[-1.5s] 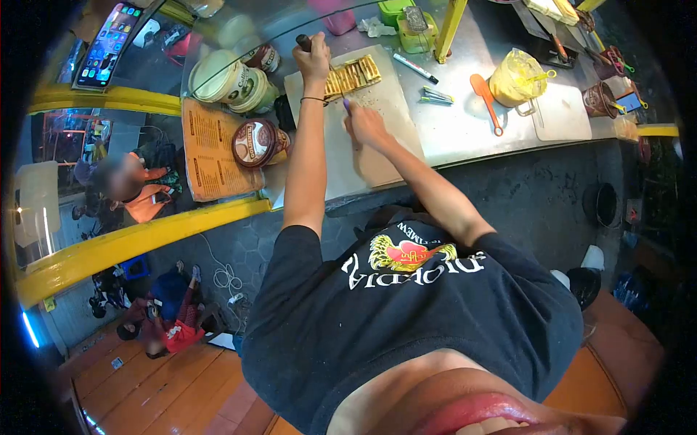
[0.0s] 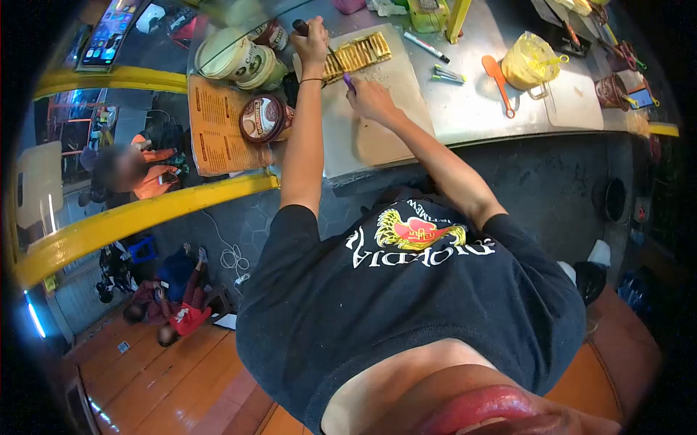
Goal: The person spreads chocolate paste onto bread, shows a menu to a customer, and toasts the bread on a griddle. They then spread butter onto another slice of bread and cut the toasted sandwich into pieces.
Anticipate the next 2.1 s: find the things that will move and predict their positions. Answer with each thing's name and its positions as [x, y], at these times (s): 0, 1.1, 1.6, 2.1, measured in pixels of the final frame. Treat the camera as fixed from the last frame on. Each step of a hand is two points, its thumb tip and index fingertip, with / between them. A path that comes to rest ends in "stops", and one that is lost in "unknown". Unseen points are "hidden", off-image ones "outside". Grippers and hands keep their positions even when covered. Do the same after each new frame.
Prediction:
purple-handled knife: [346, 76] [357, 97] [375, 114] [495, 112]
dark-handled carving fork: [308, 36] [307, 36] [305, 36] [500, 133]
left hand: [319, 15]/[315, 35] [317, 16]/[316, 35] [313, 12]/[310, 28] [504, 193]/[531, 155]
right hand: [355, 95]/[358, 87] [374, 120]/[368, 104] [393, 137]/[388, 131] [501, 135]/[489, 138]

